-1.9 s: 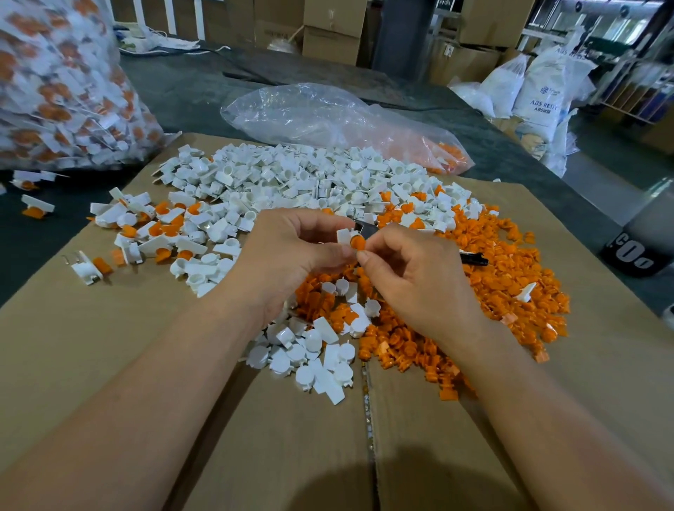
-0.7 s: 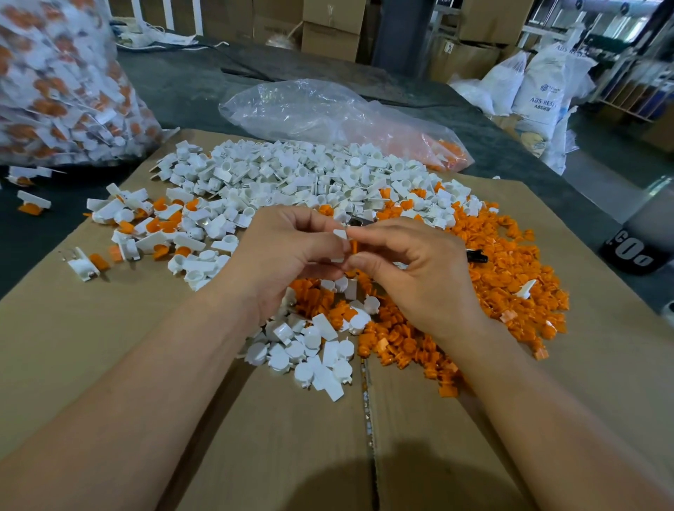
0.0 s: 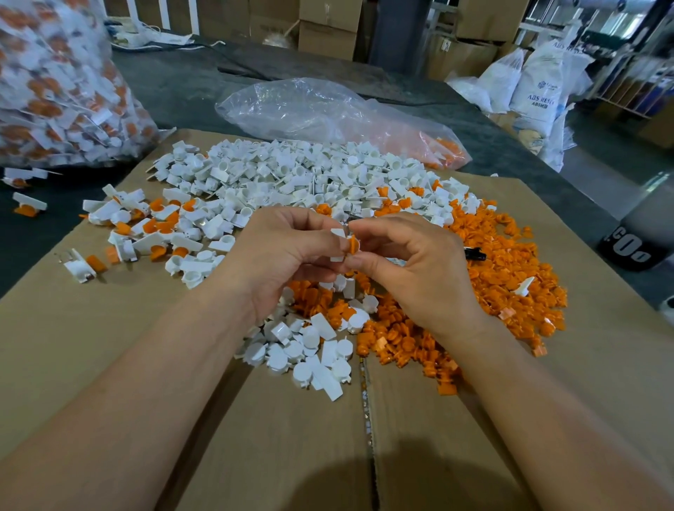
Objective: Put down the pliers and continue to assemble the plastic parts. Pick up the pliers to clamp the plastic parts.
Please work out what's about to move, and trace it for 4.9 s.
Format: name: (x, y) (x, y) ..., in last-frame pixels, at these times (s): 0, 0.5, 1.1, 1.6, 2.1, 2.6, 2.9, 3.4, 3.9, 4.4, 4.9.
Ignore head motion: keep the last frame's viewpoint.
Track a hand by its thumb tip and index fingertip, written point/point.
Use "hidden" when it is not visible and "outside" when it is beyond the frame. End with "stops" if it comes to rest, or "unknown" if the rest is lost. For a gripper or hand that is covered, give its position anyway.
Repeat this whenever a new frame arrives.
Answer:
red-handled pliers with taped grip: (356, 220) (356, 220) (356, 220) (356, 220) (356, 220) (356, 220) (356, 220) (383, 244) (381, 245) (407, 194) (397, 204)
white and orange plastic part: (345, 242) (346, 240) (347, 240) (349, 251) (349, 250) (348, 245) (349, 246) (329, 227) (330, 226) (320, 212) (317, 200)
left hand: (349, 251)/(348, 242) (350, 250)/(348, 242) (352, 251)/(346, 243) (351, 260)/(346, 254) (352, 257)/(349, 255) (351, 253)/(347, 248) (352, 253)/(346, 249) (344, 232)/(338, 229) (339, 228)/(333, 228) (334, 220)/(322, 214) (329, 204)/(320, 201)
right hand: (343, 254)/(344, 219) (350, 247)/(350, 219) (350, 247)/(350, 223) (351, 261)/(351, 248) (351, 261)/(349, 248) (346, 256)/(343, 232) (345, 257)/(341, 234) (385, 278)/(404, 220) (383, 273)/(401, 230) (414, 230)/(420, 199) (402, 231)/(416, 212)

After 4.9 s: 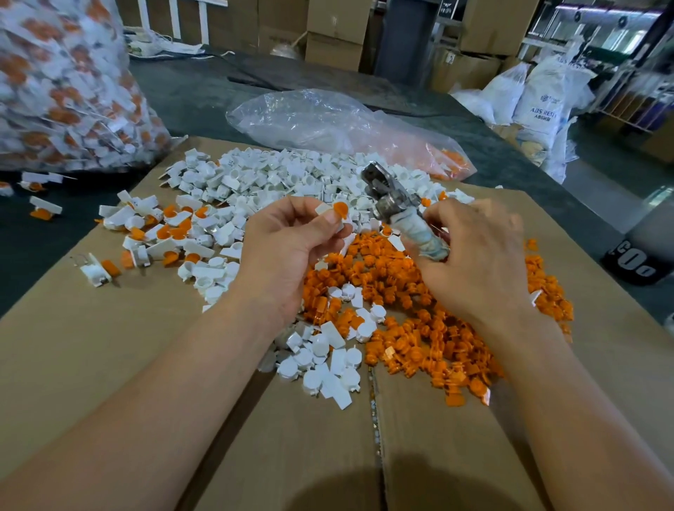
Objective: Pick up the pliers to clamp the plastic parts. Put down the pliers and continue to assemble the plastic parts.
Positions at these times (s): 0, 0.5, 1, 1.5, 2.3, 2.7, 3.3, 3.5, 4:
red-handled pliers with taped grip: (408, 216) (393, 223) (386, 233) (380, 239) (369, 241) (373, 234) (396, 236) (396, 244) (398, 250)
white and orange plastic part: (334, 212) (340, 208) (337, 206) (334, 214) (326, 217) (324, 209) (135, 280) stops
left hand: (341, 215)/(332, 212) (348, 215)/(339, 211) (343, 212)/(337, 207) (339, 220)/(338, 216) (332, 221)/(331, 220) (331, 219)/(326, 210) (168, 191)/(194, 186) (234, 176)/(242, 176) (258, 245)/(271, 225)
right hand: (411, 242)/(425, 223) (387, 248)/(402, 220) (379, 252)/(399, 247) (371, 260)/(391, 262) (366, 265)/(380, 264) (358, 259)/(390, 255) (380, 259)/(412, 232) (377, 267)/(413, 233) (377, 265)/(411, 232)

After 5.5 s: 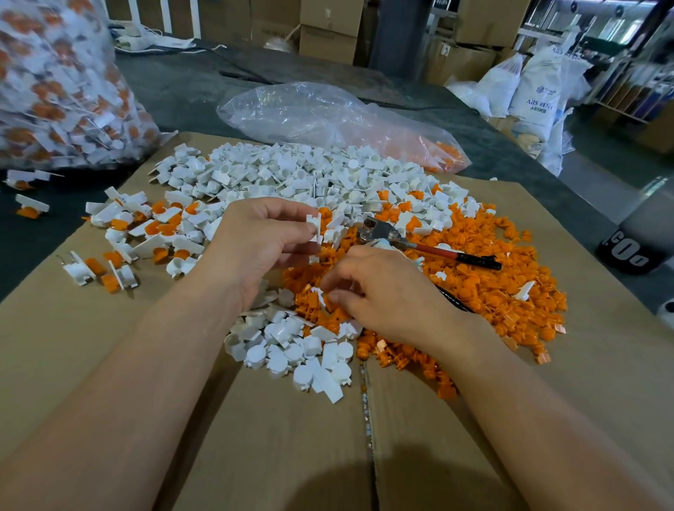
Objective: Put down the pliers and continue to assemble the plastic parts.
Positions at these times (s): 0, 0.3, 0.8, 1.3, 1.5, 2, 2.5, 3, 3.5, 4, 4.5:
white plastic part: (314, 232) (316, 231) (320, 232) (345, 242) (347, 242) (351, 255) (355, 251) (345, 229) (344, 232) (341, 240) (339, 239)
orange plastic cap: hidden hidden hidden (361, 232) (361, 234) (361, 252) (367, 248) (357, 236) (356, 242) stops
left hand: (315, 231)/(322, 213) (317, 233)/(322, 215) (321, 238)/(328, 219) (344, 250)/(355, 232) (346, 251)/(354, 232) (349, 260)/(355, 247) (358, 257)/(368, 236) (352, 246)/(368, 231) (350, 248)/(356, 235) (350, 260)/(347, 248) (352, 253)/(349, 247)
right hand: (319, 288)/(312, 279) (340, 278)/(331, 280) (322, 299)/(319, 290) (357, 235)/(356, 214) (357, 237)/(356, 224) (357, 247)/(360, 262) (360, 245)/(367, 261) (344, 242)/(358, 241) (348, 250)/(348, 215) (347, 254)/(343, 227) (341, 256)/(346, 210)

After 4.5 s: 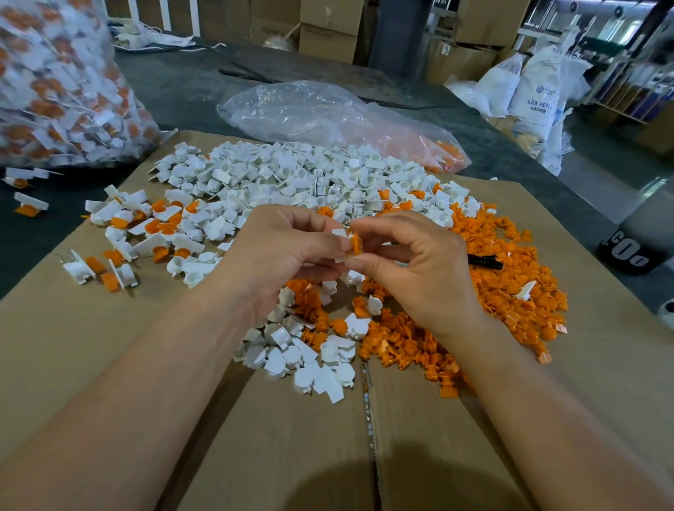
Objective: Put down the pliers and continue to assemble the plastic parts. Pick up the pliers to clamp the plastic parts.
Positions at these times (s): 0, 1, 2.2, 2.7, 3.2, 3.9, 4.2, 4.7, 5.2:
red-handled pliers with taped grip: (484, 262) (484, 262) (484, 262) (484, 262) (484, 262) (484, 262) (484, 262) (484, 262) (400, 240)
orange plastic cap: (355, 243) (357, 244) (358, 241) (358, 240) (356, 241) (358, 241) (358, 242) (349, 232) (344, 230)
left hand: (354, 252)/(350, 246) (353, 251)/(348, 243) (360, 247)/(358, 245) (360, 249)/(356, 246) (351, 248)/(353, 245) (358, 249)/(353, 245) (356, 249)/(354, 247) (346, 238)/(344, 233) (342, 235)/(340, 234)
right hand: (343, 255)/(347, 209) (350, 255)/(345, 217) (349, 251)/(349, 224) (348, 249)/(348, 221) (347, 251)/(350, 212) (349, 253)/(356, 212) (348, 254)/(352, 218) (408, 265)/(426, 223) (409, 269)/(421, 223)

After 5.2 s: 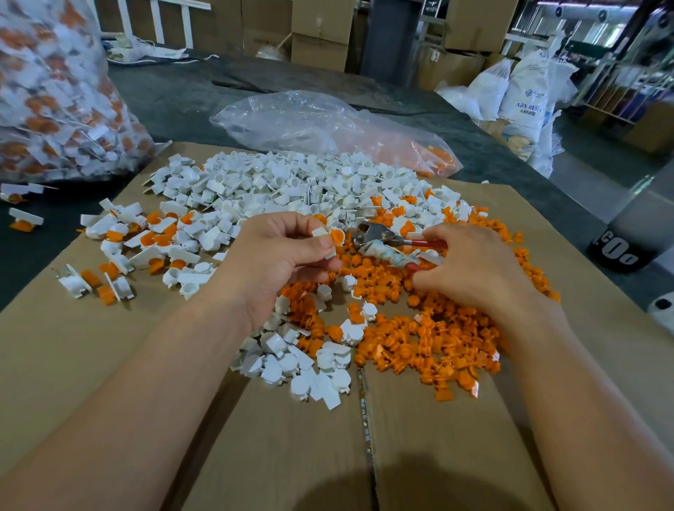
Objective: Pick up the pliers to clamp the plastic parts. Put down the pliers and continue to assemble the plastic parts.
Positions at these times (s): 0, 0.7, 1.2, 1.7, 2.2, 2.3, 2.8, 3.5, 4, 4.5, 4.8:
red-handled pliers with taped grip: (392, 245) (389, 204) (364, 227) (363, 230) (356, 235) (356, 235) (356, 234) (390, 228) (392, 240) (389, 244) (389, 245)
white plastic part: (324, 239) (307, 208) (306, 206) (306, 209) (302, 214) (301, 214) (301, 211) (187, 219) (103, 225) stops
orange plastic cap: (337, 237) (320, 205) (319, 203) (320, 206) (313, 212) (312, 212) (314, 211) (130, 195) (102, 234) stops
left hand: (335, 243)/(333, 241) (320, 210)/(317, 210) (320, 206)/(317, 208) (321, 211)/(319, 212) (316, 218)/(317, 216) (315, 219)/(315, 217) (314, 217)/(314, 215) (154, 183)/(168, 184) (263, 208)/(267, 206) (264, 244)/(265, 219) (252, 241)/(268, 233)
right hand: (403, 273)/(413, 228) (386, 233)/(396, 210) (367, 253)/(374, 222) (364, 261)/(378, 254) (370, 267)/(374, 258) (370, 267)/(373, 260) (365, 265)/(376, 257) (385, 255)/(415, 218) (380, 267)/(412, 226) (376, 268)/(406, 228) (376, 267)/(406, 227)

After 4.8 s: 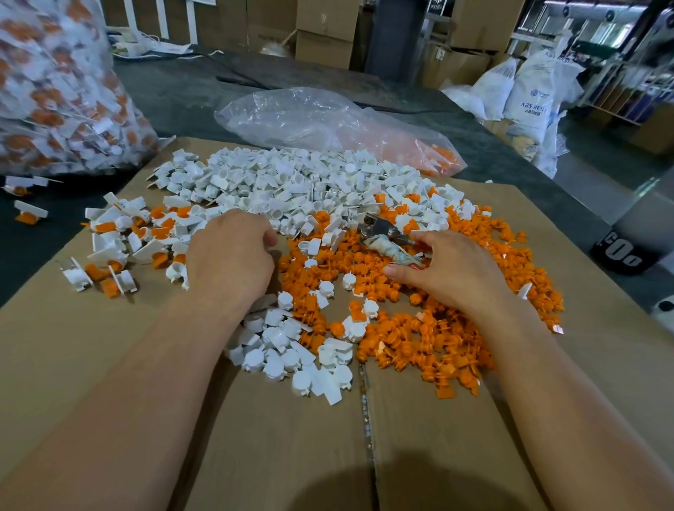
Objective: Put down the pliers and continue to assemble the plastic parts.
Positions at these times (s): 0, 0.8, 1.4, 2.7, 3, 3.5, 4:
red-handled pliers with taped grip: (392, 242) (375, 228) stops
white plastic part: hidden (317, 237) (325, 241) (349, 255) (351, 260) (353, 258) (346, 242)
left hand: (255, 237)/(271, 229) (317, 226)/(323, 219) (326, 234)/(334, 227) (348, 256)/(357, 244) (352, 263)/(358, 247) (356, 260)/(363, 243) (348, 250)/(368, 235)
right hand: (379, 265)/(409, 226) (355, 274)/(359, 274) (354, 279)/(340, 264) (352, 249)/(358, 255) (352, 253)/(356, 264) (354, 253)/(361, 265) (340, 258)/(352, 263)

